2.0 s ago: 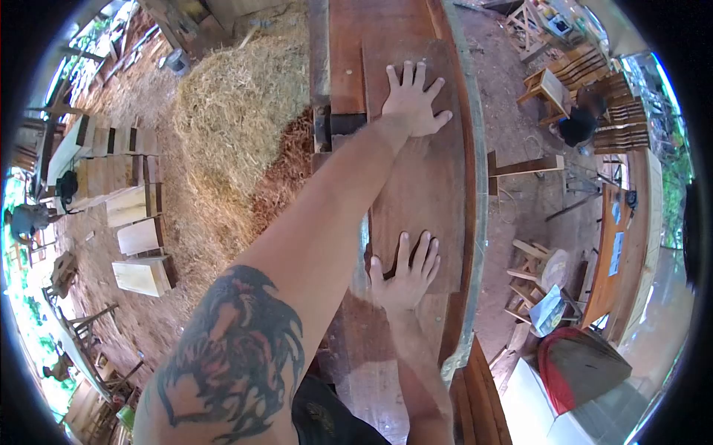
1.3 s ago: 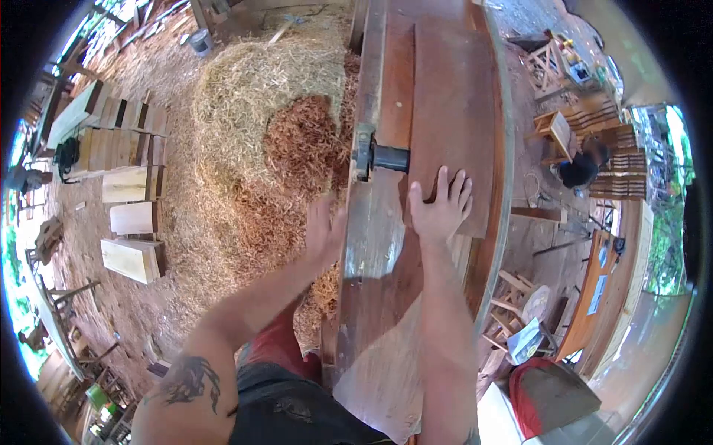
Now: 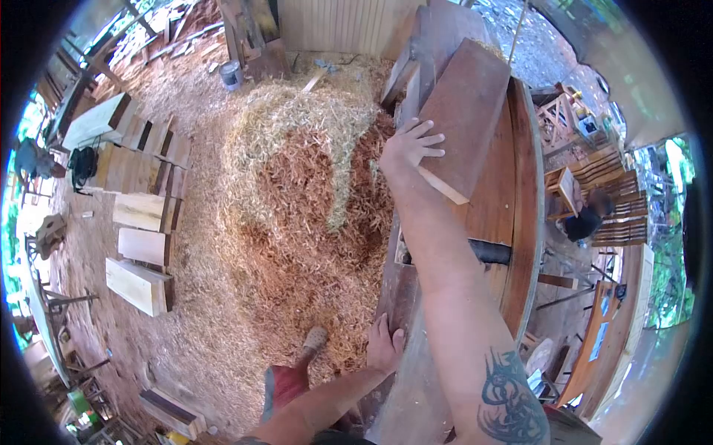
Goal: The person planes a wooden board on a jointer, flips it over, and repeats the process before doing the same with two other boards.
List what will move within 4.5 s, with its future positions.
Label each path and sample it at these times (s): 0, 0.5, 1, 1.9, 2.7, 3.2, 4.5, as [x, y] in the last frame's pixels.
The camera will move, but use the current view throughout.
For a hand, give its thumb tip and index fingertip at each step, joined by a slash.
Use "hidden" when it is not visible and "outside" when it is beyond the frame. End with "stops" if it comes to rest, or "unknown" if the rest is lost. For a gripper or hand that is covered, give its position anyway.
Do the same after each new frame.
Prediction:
thick reddish-brown wooden board: [466, 117] [492, 123] [499, 130] outside outside [430, 423] [481, 363]
left hand: [400, 331]/[383, 314] [401, 330]/[382, 314] [400, 330]/[382, 314] [313, 384]/[309, 356] outside/[395, 442] [460, 426]/[467, 404] [505, 316]/[512, 288]
right hand: [397, 146]/[417, 118] [482, 163]/[520, 140] [491, 173]/[510, 169] outside outside outside [443, 437]/[452, 429]

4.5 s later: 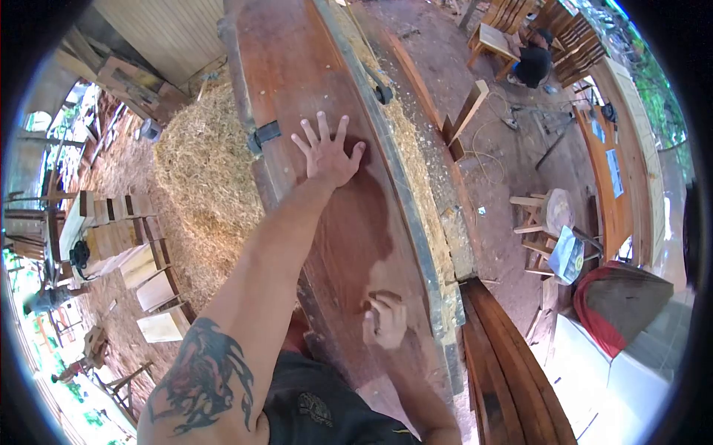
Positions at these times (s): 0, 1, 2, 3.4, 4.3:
thick reddish-brown wooden board: [349, 202] [323, 148] [311, 109] [277, 60] [259, 44]
left hand: [361, 146]/[344, 117] [340, 101]/[323, 79] [325, 63]/[311, 46] [266, 212]/[266, 207] [268, 210]/[266, 208]
right hand: [369, 313]/[375, 300] [332, 235]/[342, 205] [315, 178]/[323, 150] [293, 102]/[302, 82] [257, 70]/[275, 50]

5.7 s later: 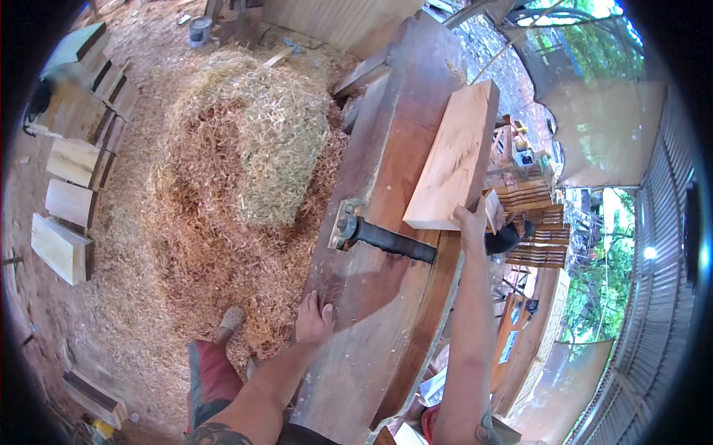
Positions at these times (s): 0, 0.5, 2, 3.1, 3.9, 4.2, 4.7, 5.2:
thick reddish-brown wooden board: [457, 156] [456, 157] [348, 442] [348, 438] outside outside outside outside
left hand: [329, 307]/[311, 291] [329, 305]/[312, 290] [386, 370]/[376, 345] [382, 365]/[373, 342] [330, 407]/[328, 383] [326, 404]/[325, 380] [328, 405]/[327, 384] outside/[341, 434]
right hand: [456, 207]/[472, 188] [445, 200]/[461, 197] outside outside outside outside outside outside

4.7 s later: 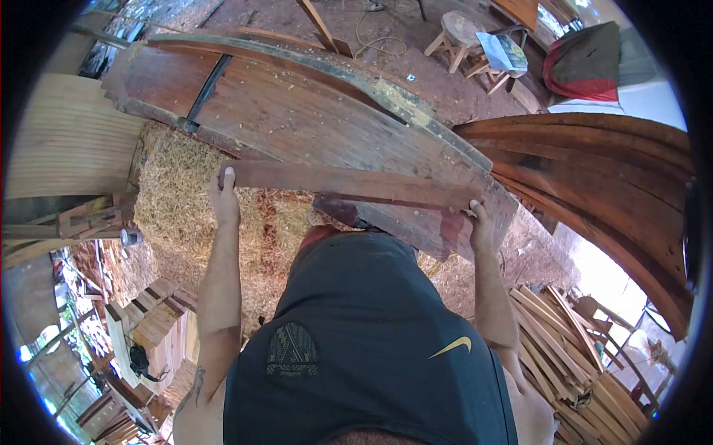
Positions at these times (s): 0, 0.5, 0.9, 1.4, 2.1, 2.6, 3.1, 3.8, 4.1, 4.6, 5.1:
thick reddish-brown wooden board: [352, 185] [399, 197] [437, 216] [393, 160] [302, 113] [258, 89] [246, 88] [216, 75] [208, 72] [184, 73] [170, 74]
left hand: [228, 169]/[227, 164] [288, 162]/[283, 162] [360, 196]/[348, 171] [393, 145]/[370, 123] unknown
right hand: [475, 202]/[470, 194] [519, 227]/[510, 221] [502, 278]/[498, 285] [471, 211]/[464, 222] [379, 141]/[379, 157] [328, 115]/[334, 128] [279, 98]/[274, 91] [237, 100]/[235, 82] [224, 97]/[220, 81] [205, 92]/[202, 77] [190, 88]/[188, 74]

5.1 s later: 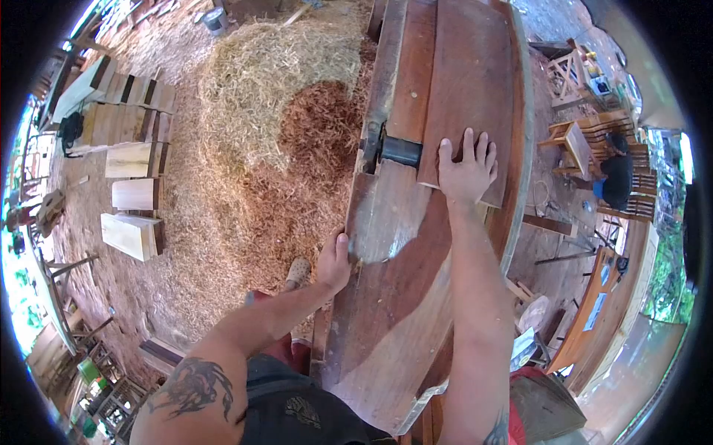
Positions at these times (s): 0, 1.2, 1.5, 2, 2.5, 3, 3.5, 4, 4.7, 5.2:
thick reddish-brown wooden board: [472, 91] [419, 22] [424, 20] [475, 39] [467, 36] [345, 272] outside outside outside outside
left hand: [342, 236]/[341, 229] [348, 236]/[341, 226] [349, 238]/[341, 227] [347, 235]/[341, 227] [345, 235]/[340, 225] [261, 277]/[247, 245] [311, 438]/[333, 438] outside [329, 437]/[328, 428] outside
right hand: [446, 143]/[471, 130] [334, 50]/[364, 23] [345, 48]/[371, 21] [473, 98]/[515, 86] [450, 88]/[488, 90] [359, 395]/[394, 374] outside outside outside outside

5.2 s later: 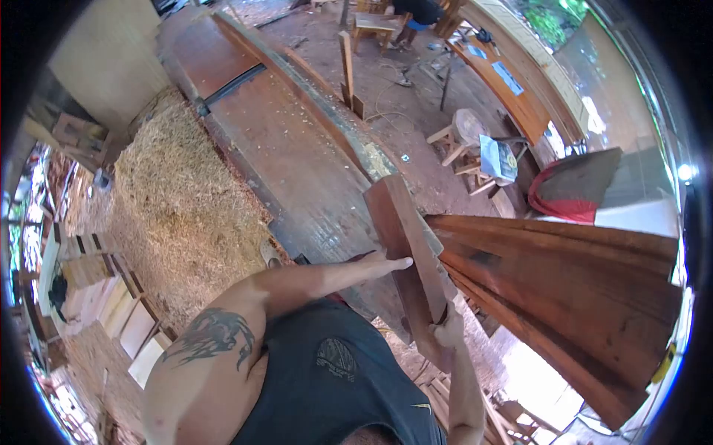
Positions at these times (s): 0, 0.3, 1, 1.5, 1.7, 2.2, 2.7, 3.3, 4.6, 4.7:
thick reddish-brown wooden board: [413, 267] [424, 261] [383, 190] [389, 194] [392, 185] [376, 163] [330, 121] [280, 72] [222, 30] [221, 30]
left hand: [412, 263]/[398, 255] [421, 234]/[388, 226] [400, 188]/[373, 183] [374, 176]/[367, 184] [386, 168]/[378, 174] [359, 140]/[353, 148] [311, 90]/[308, 101] [275, 55]/[267, 70] [237, 33]/[247, 44] [236, 32]/[246, 43]
right hand: [431, 325]/[442, 302] [450, 316]/[456, 292] [427, 249]/[434, 218] [450, 277]/[459, 242] [446, 275]/[454, 246] [423, 240]/[439, 217] [377, 180]/[389, 152] [323, 127]/[334, 99] [242, 44]/[257, 31] [240, 43]/[256, 31]

